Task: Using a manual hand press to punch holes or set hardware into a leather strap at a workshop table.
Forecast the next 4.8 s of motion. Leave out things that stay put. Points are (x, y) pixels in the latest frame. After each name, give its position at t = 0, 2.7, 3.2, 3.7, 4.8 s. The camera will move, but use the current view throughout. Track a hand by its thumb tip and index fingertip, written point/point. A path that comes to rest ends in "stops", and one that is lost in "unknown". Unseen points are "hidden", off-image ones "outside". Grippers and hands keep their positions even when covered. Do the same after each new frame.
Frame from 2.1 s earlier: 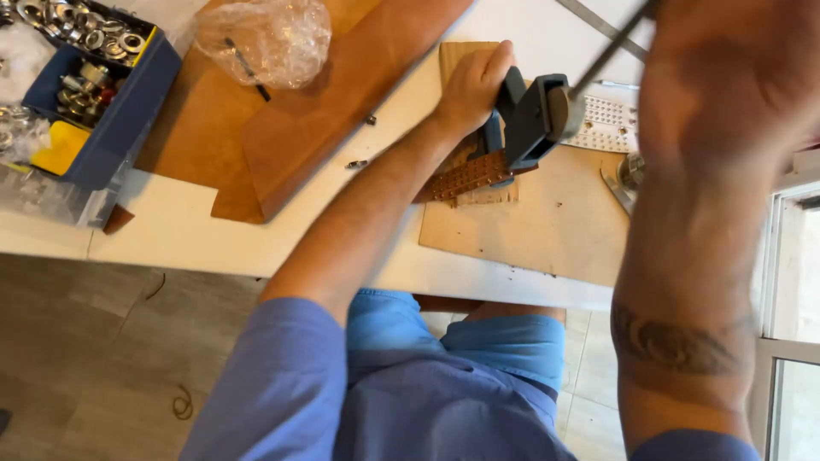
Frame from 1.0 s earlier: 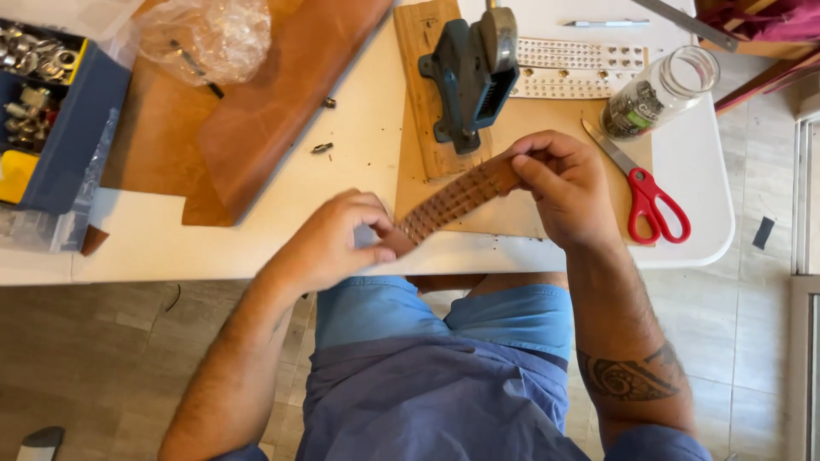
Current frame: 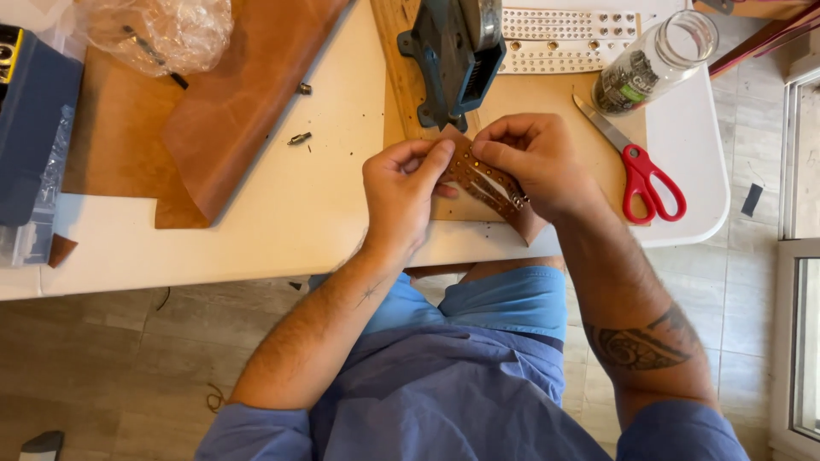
studded brown leather strap: (489, 187) (479, 154) (479, 154) (479, 154) (474, 141)
left hand: (454, 144)/(450, 146) outside/(445, 1) (452, 9)/(457, 19) (406, 33)/(407, 24) (428, 111)/(420, 97)
right hand: (472, 151)/(473, 148) outside/(702, 384) (660, 315)/(643, 355) unknown

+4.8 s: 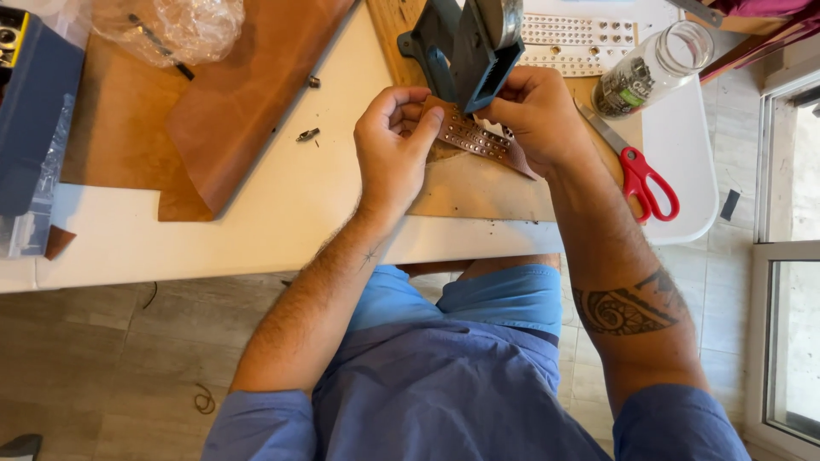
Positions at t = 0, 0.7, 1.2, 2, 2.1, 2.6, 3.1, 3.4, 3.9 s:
left hand: (439, 107)/(431, 93) (466, 106)/(461, 95) (467, 116)/(456, 104) outside/(451, 17) outside/(450, 15) outside/(442, 11) outside/(445, 26) (421, 40)/(416, 39) (433, 115)/(436, 102)
right hand: (470, 107)/(471, 96) (481, 83)/(480, 69) unknown

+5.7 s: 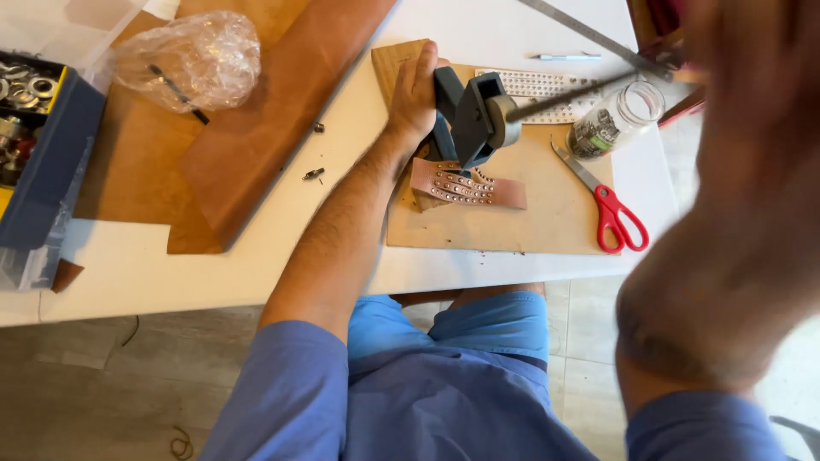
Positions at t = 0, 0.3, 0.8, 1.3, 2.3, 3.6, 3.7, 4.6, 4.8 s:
studded brown leather strap: (466, 187) (466, 187) (466, 187) (466, 187) (454, 170) (476, 182) stops
manual lever hand press on wooden base: (471, 119) (467, 121) (480, 101) (467, 110) (464, 99) (480, 109) (476, 106) (476, 119) (475, 112)
left hand: (427, 49)/(440, 92) (427, 47)/(441, 93) (445, 57)/(451, 77) (433, 46)/(440, 79) (440, 145)/(437, 135) (428, 37)/(431, 89) (426, 36)/(434, 89) (425, 48)/(429, 86) (429, 50)/(430, 70)

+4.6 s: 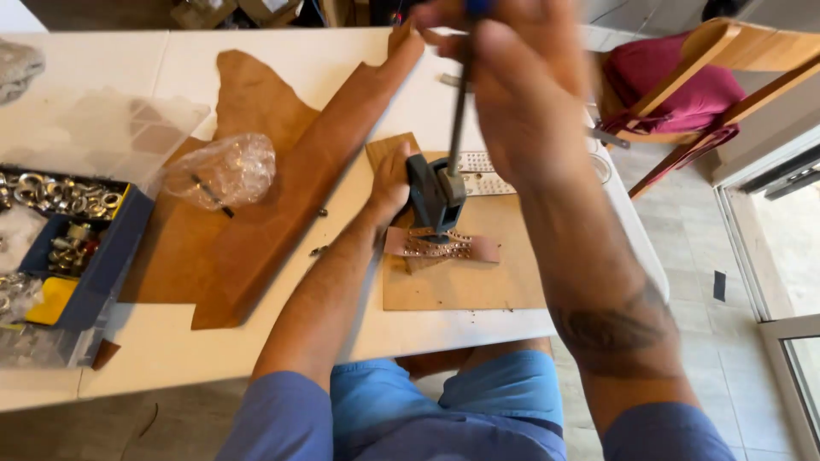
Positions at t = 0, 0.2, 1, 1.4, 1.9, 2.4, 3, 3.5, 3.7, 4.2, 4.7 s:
manual lever hand press on wooden base: (436, 192) (437, 187) (435, 180) (435, 180) (435, 180) (441, 194) (424, 174) (439, 183) (448, 192) stops
left hand: (404, 140)/(411, 167) (406, 141)/(410, 156) (424, 215)/(424, 203) (422, 220)/(420, 208) (403, 142)/(412, 151) (406, 135)/(413, 166) (403, 125)/(413, 137) (409, 130)/(416, 129) (425, 134)/(422, 166) (414, 190)/(415, 195) (438, 227)/(440, 220)
right hand: (515, 56)/(514, 25) (466, 72)/(454, 18) (441, 219)/(446, 213) (434, 217)/(439, 207) (469, 134)/(465, 137) unknown

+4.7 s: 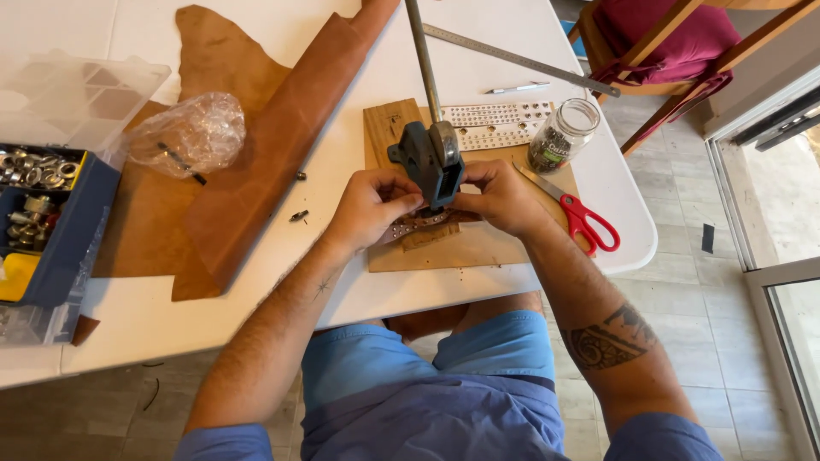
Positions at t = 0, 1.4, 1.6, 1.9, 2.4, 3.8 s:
manual lever hand press on wooden base: (430, 163) (423, 169) (409, 169) (420, 168) (429, 161) (429, 158)
left hand: (419, 200)/(420, 193) (402, 104)/(412, 148) (400, 107)/(418, 151) (403, 110)/(431, 129) (409, 103)/(435, 127) (403, 205)/(402, 191)
right hand: (436, 204)/(438, 195) outside/(553, 46) (604, 392)/(563, 379) (494, 335)/(547, 387) (611, 147)/(621, 132) (437, 196)/(439, 190)

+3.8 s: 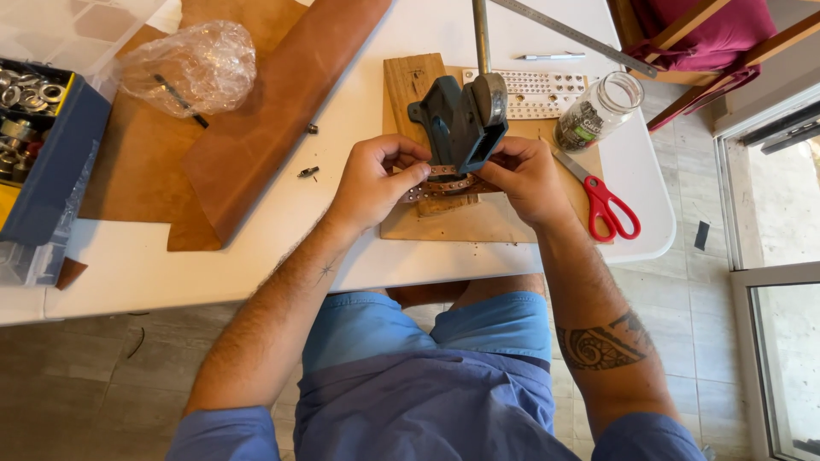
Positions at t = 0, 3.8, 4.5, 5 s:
manual lever hand press on wooden base: (463, 122) (445, 130) (440, 113) (450, 140)
left hand: (428, 170)/(429, 155) (456, 179)/(450, 173) (411, 55)/(418, 86) (432, 87)/(433, 84)
right hand: (466, 165)/(469, 158) (750, 212)/(771, 270) (682, 369)/(659, 372) (557, 311)/(565, 364)

